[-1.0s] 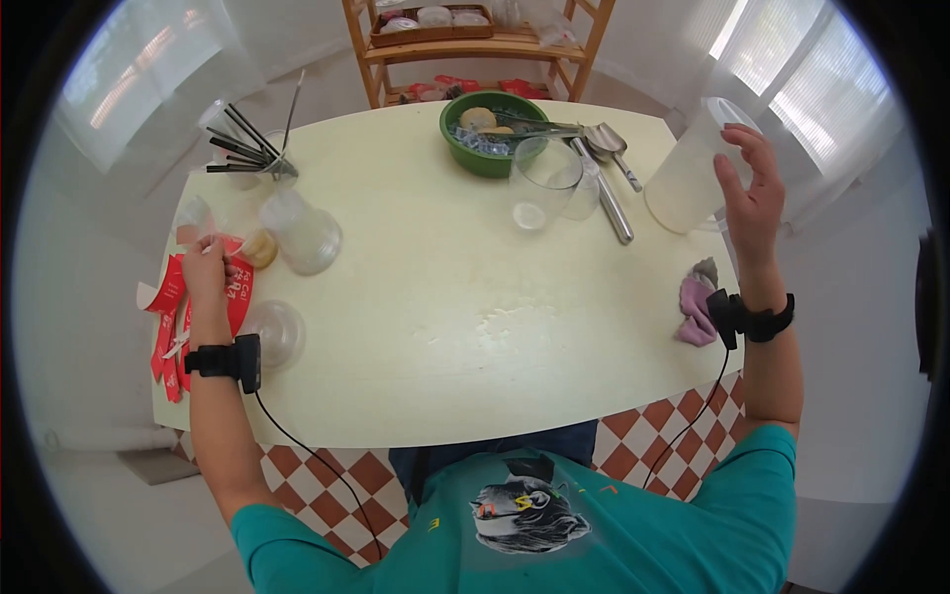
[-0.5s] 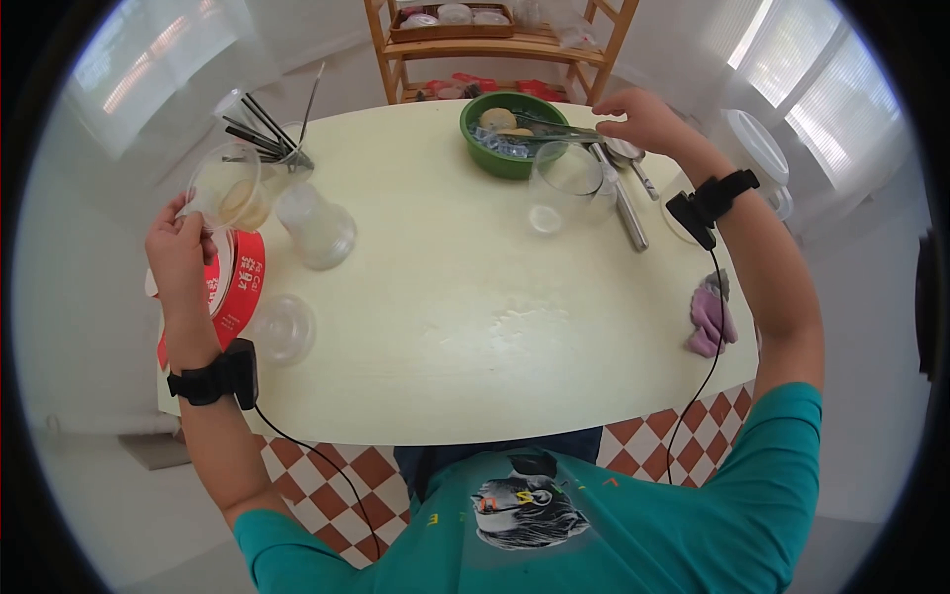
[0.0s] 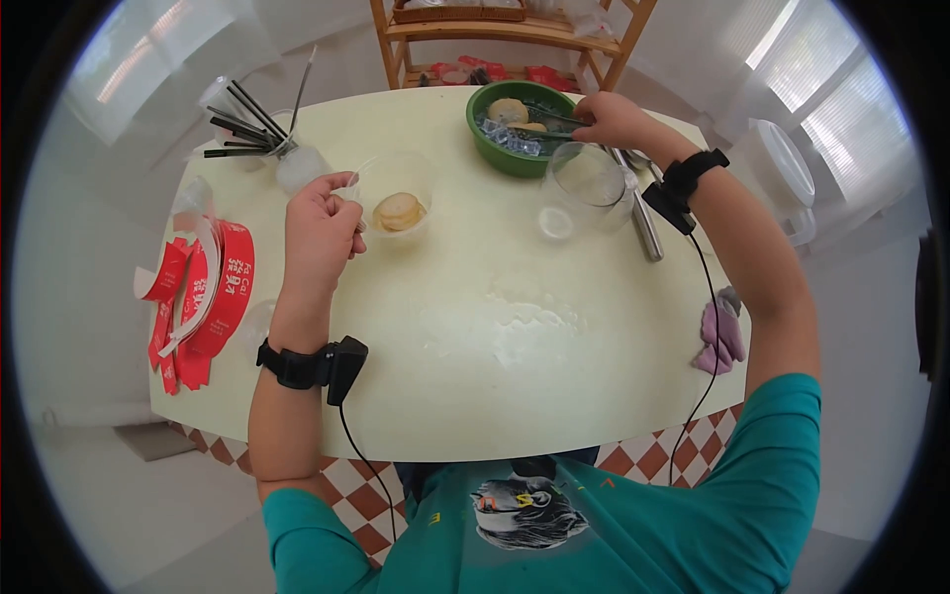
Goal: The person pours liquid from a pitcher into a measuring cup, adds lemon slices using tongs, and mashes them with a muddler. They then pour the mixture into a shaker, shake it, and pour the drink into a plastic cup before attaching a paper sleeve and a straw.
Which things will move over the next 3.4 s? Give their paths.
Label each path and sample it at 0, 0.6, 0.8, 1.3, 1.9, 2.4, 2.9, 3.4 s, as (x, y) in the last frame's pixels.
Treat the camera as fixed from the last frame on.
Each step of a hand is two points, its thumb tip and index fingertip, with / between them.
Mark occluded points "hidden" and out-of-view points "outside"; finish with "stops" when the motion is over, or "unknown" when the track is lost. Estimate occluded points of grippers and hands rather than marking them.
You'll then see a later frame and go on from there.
clear plastic measuring cup: (395, 199) (468, 202) (470, 202) (472, 202) (478, 201) (478, 199) (479, 200) (479, 208)
metal tongs: (552, 125) (568, 114) (571, 124) (568, 99) (527, 106) (537, 90) (540, 102) (533, 133)
lemon slice: (528, 129) (528, 129) (529, 121) (531, 104) (479, 213) stops
lemon slice: (508, 111) (508, 111) (508, 111) (508, 111) (508, 111) (508, 111) (501, 115) (481, 166)
left hand: (354, 207)/(356, 180) (435, 209)/(435, 189) (433, 208)/(438, 187) (435, 206)/(442, 188) (439, 202)/(450, 188) stops
right hand: (577, 136)/(579, 120) (605, 124)/(600, 108) (614, 126)/(608, 111) (613, 106)/(603, 94) (582, 109)/(563, 92) (572, 85)/(561, 77) (581, 95)/(571, 87) (587, 118)/(568, 107)

